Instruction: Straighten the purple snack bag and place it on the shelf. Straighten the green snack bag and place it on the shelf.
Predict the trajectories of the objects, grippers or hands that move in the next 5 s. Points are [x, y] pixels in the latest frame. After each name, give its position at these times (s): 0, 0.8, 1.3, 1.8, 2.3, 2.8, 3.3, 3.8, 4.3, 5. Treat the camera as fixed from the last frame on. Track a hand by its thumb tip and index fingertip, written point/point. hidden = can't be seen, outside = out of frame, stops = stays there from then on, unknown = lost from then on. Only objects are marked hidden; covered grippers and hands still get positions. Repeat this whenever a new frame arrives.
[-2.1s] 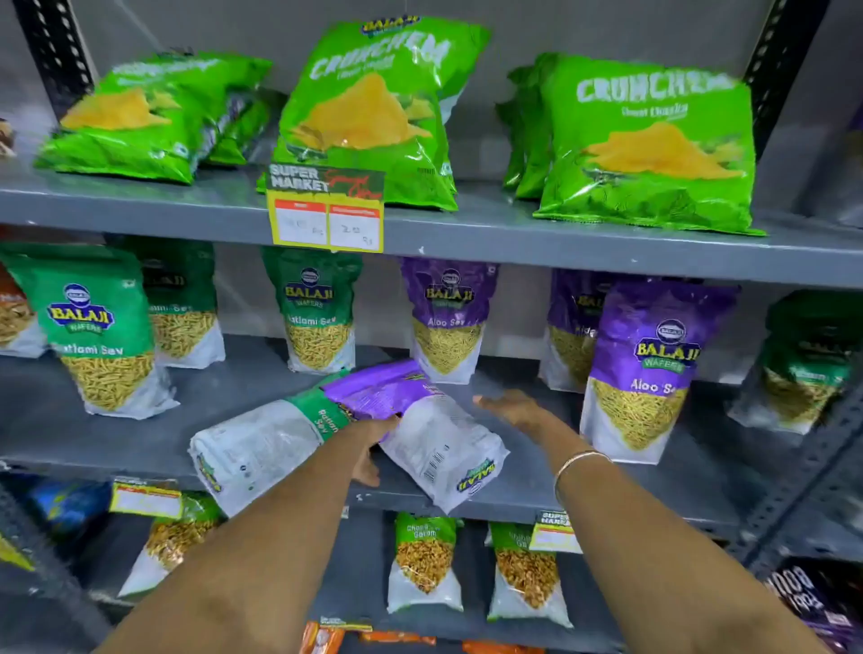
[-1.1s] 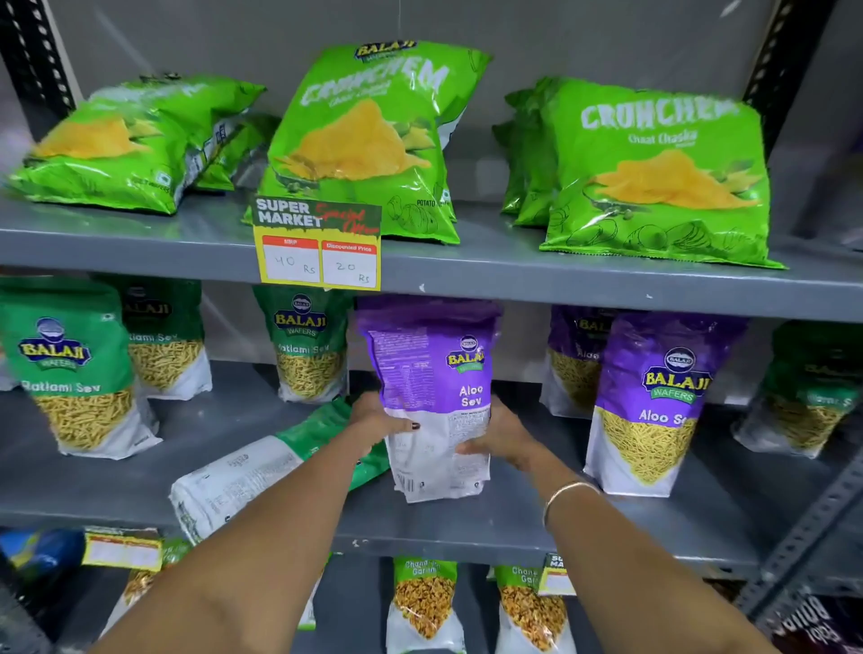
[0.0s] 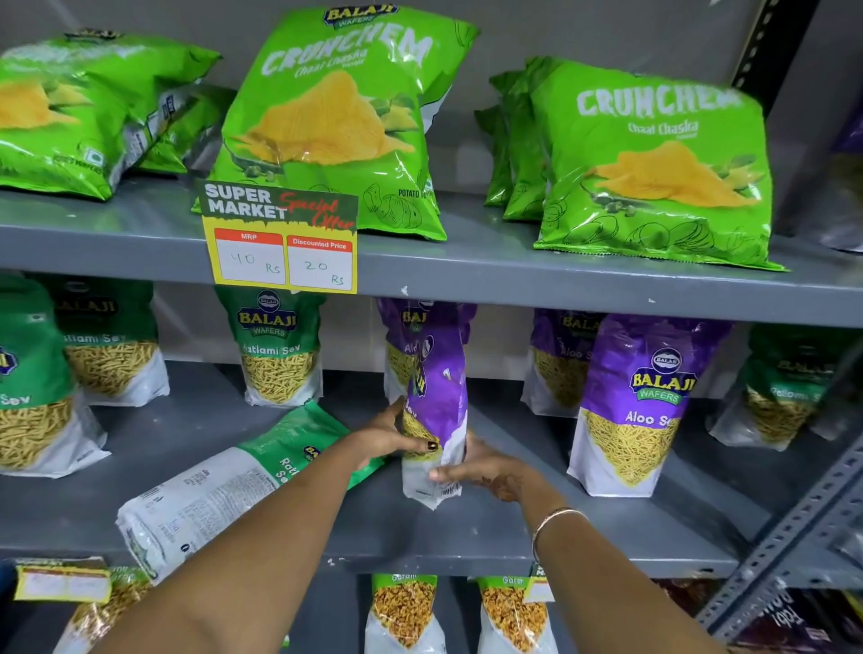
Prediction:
green Ratlami Sev snack bag: [240, 488] [240, 488] [240, 488] [246, 502] [210, 505] [214, 416] [212, 382] [200, 390] [221, 392] [240, 384]
left hand: [429, 454]/[420, 405] [413, 442]/[395, 412] [410, 451]/[384, 417] [255, 440]/[245, 440] [205, 487]/[190, 497] [192, 443]/[206, 421] [194, 431]/[192, 395] [173, 432]/[184, 424] [214, 451]/[220, 389] [209, 439]/[204, 408]
right hand: [420, 480]/[440, 436] [452, 449]/[455, 423] [447, 447]/[438, 414] [401, 472]/[418, 484] [240, 499]/[270, 495] [243, 422]/[264, 412] [239, 412]/[262, 394] [249, 423]/[242, 426] [205, 471]/[260, 422] [270, 442]/[293, 413]

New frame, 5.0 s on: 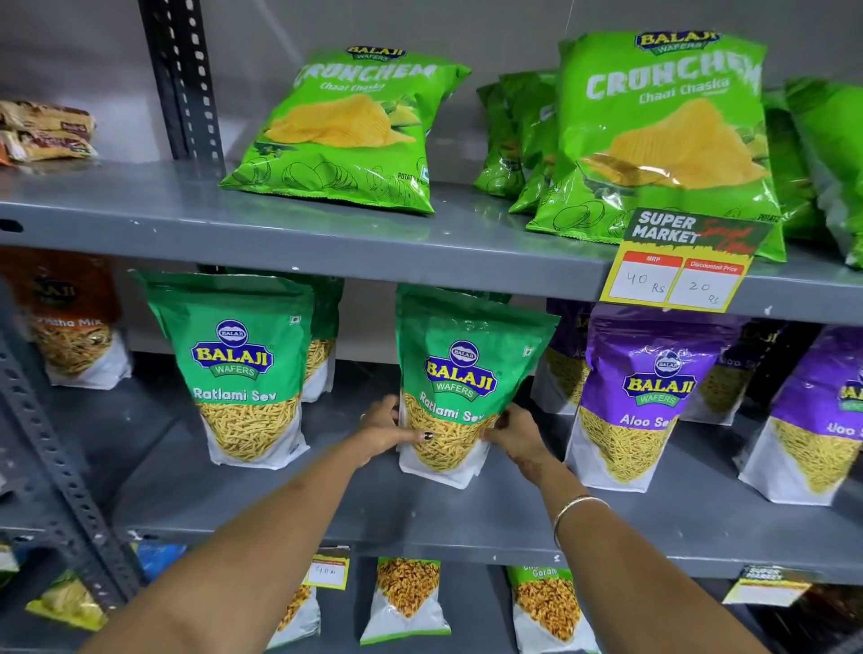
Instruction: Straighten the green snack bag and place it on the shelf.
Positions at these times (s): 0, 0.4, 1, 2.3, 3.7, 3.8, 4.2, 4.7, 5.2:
green Ratlami Sev snack bag: [458, 386] [457, 385] [460, 382] [460, 382] [462, 406] [462, 410] [460, 420] [458, 420] [446, 435]
green Ratlami Sev snack bag: [236, 368] [236, 368] [236, 368] [237, 408] [189, 407] stops
left hand: [424, 437]/[402, 407] [432, 433]/[402, 409] [245, 455]/[224, 476] [187, 502]/[190, 465] [424, 480]/[403, 452] [424, 488]/[401, 459] [429, 501]/[402, 467] [427, 502]/[403, 463] [511, 561]/[493, 578]
right hand: [475, 442]/[483, 414] [449, 450]/[464, 403] [360, 462]/[383, 473] [234, 492]/[280, 459] [481, 475]/[492, 444] [482, 481]/[496, 446] [476, 492]/[491, 459] [472, 494]/[489, 456] [579, 497]/[609, 508]

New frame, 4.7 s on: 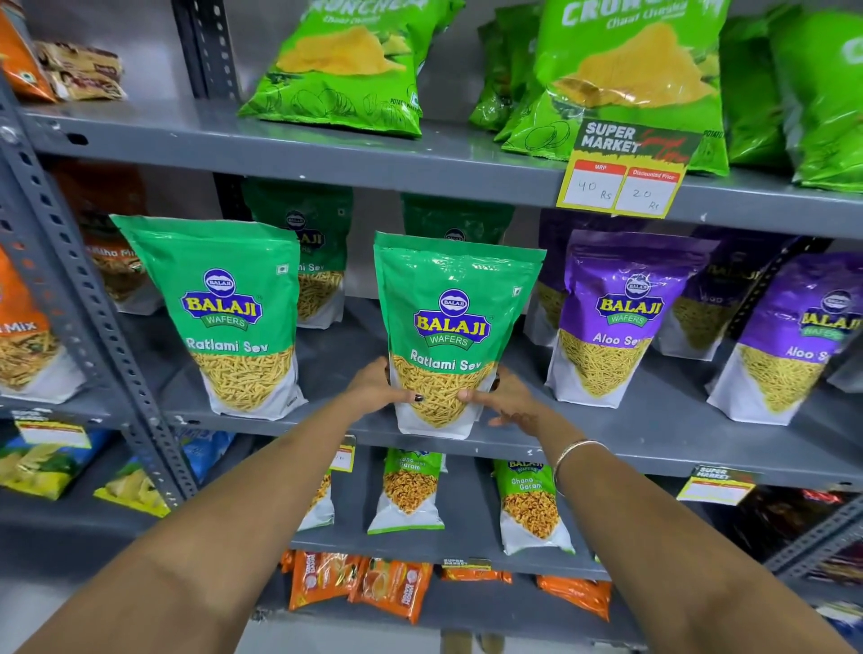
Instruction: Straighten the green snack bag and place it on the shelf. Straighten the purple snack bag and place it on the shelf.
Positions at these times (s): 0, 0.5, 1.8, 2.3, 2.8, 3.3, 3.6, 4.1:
purple Aloo Sev snack bag: [616, 320] [616, 320] [644, 353] stops
purple Aloo Sev snack bag: [796, 341] [796, 341] [796, 341] [796, 341] [796, 341] [807, 350] [831, 369] [836, 375]
left hand: [419, 399]/[401, 372] [487, 444]/[470, 454] [603, 424]/[569, 401] [616, 456]/[589, 459] [754, 407]/[699, 375] [767, 421]/[761, 405] [792, 443]/[764, 426] [800, 446]/[777, 431]
right hand: [456, 392]/[475, 367] [552, 402]/[576, 411] [640, 419]/[628, 394] [676, 418]/[688, 399] [797, 399]/[798, 390] [806, 422]/[801, 396] [832, 442]/[823, 416] [837, 445]/[832, 421]

